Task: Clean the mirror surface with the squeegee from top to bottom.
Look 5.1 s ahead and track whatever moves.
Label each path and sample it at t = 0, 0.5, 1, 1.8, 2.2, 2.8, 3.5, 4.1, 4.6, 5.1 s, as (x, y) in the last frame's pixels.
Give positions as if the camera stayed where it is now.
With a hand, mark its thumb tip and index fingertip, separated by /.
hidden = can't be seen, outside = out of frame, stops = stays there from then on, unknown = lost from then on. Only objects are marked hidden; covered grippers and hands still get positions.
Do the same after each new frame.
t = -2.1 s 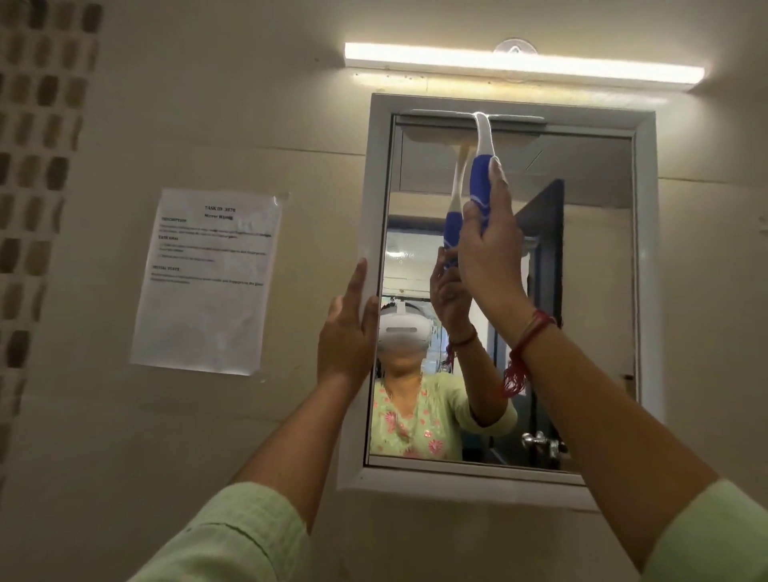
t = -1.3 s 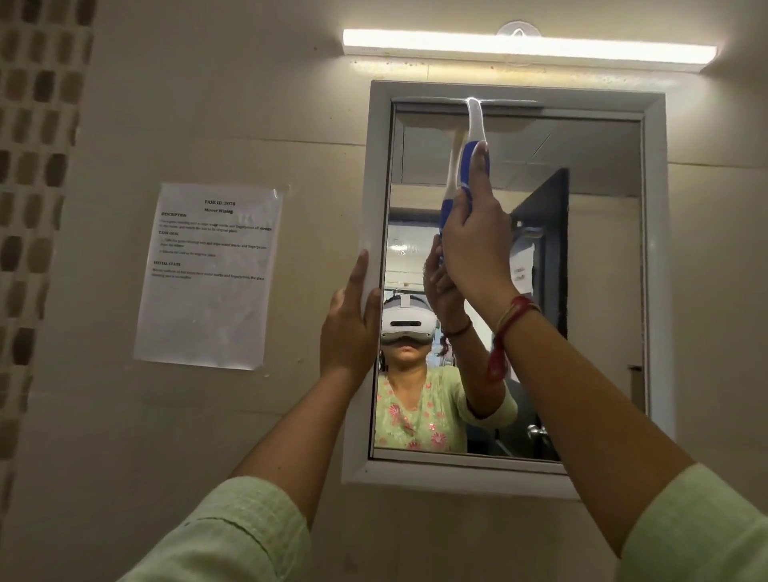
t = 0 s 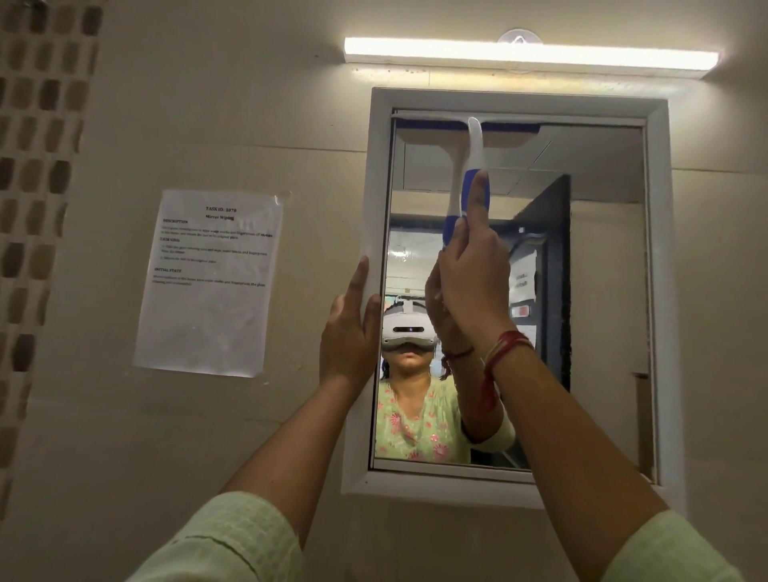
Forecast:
blue and white squeegee: (475, 170) (474, 198) (472, 238) (472, 331) (474, 368) (472, 437) (472, 513) (471, 564) outside (545, 515)
left hand: (376, 296)/(359, 257) (366, 294)/(359, 258) stops
right hand: (459, 215)/(494, 169) (459, 249)/(491, 200) (446, 291)/(492, 246) (442, 395)/(481, 347) (445, 435)/(484, 392) (434, 522)/(481, 462) outside/(477, 533) outside outside outside/(565, 549)

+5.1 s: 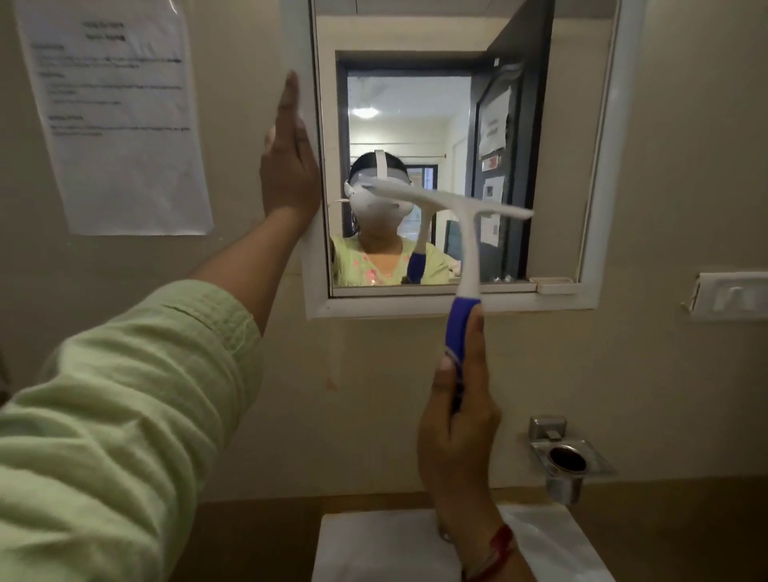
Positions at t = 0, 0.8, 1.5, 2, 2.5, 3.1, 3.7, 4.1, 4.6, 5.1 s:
blue and white squeegee: (467, 293) outside outside outside (498, 73) (489, 165) (490, 250) (487, 318) (481, 363) (490, 360)
right hand: (441, 363)/(480, 313) (476, 61)/outside (481, 3)/outside (483, 60)/outside (474, 143)/(512, 79) (468, 228)/(501, 178) (468, 312)/(503, 266) (467, 378)/(496, 335) (460, 421)/(488, 379) (477, 425)/(501, 378)

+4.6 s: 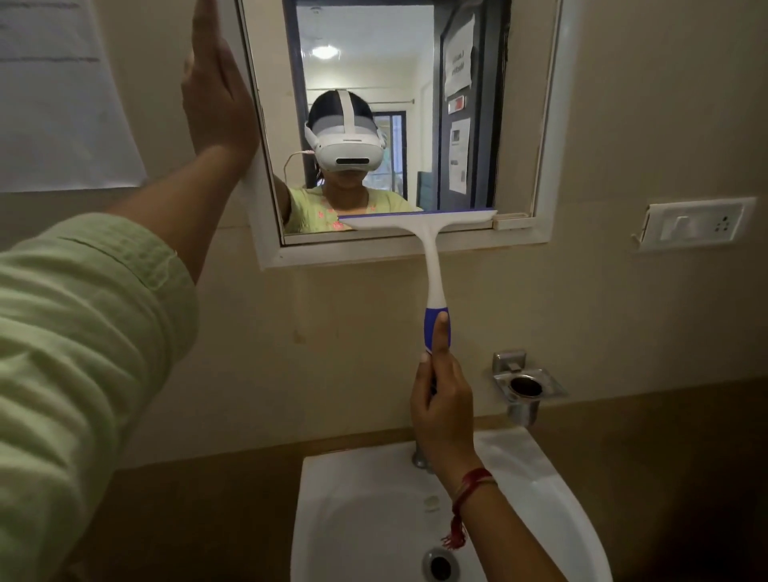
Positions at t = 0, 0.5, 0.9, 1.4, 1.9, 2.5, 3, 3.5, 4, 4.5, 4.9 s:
blue and white squeegee: (437, 301) (443, 296) (509, 123) outside outside outside outside outside (505, 82) (499, 171) (493, 221)
right hand: (419, 358)/(444, 316) (432, 359)/(454, 312) (473, 206)/(520, 146) outside outside outside outside (485, 60)/outside (481, 151)/(509, 92) (474, 230)/(504, 182) (471, 277)/(500, 236)

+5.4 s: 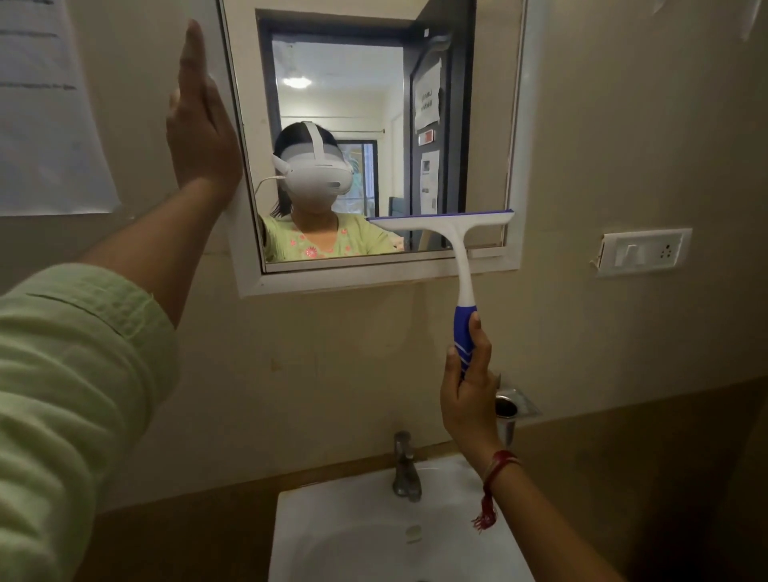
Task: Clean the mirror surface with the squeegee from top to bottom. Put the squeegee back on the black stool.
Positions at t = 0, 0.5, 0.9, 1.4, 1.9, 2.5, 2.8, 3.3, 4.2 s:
blue and white squeegee: (466, 299) (464, 319) (465, 325) (485, 316) (495, 321) (458, 424) (381, 552) outside outside
left hand: (202, 77)/(180, 32) (203, 81)/(180, 37) (201, 81)/(179, 32) (206, 74)/(187, 25) (212, 121)/(184, 62) (250, 502)/(211, 456) outside outside outside
right hand: (448, 349)/(470, 313) (447, 368)/(471, 331) (448, 375)/(473, 339) (467, 376)/(493, 333) (476, 388)/(501, 337) (483, 502)/(457, 462) outside outside outside

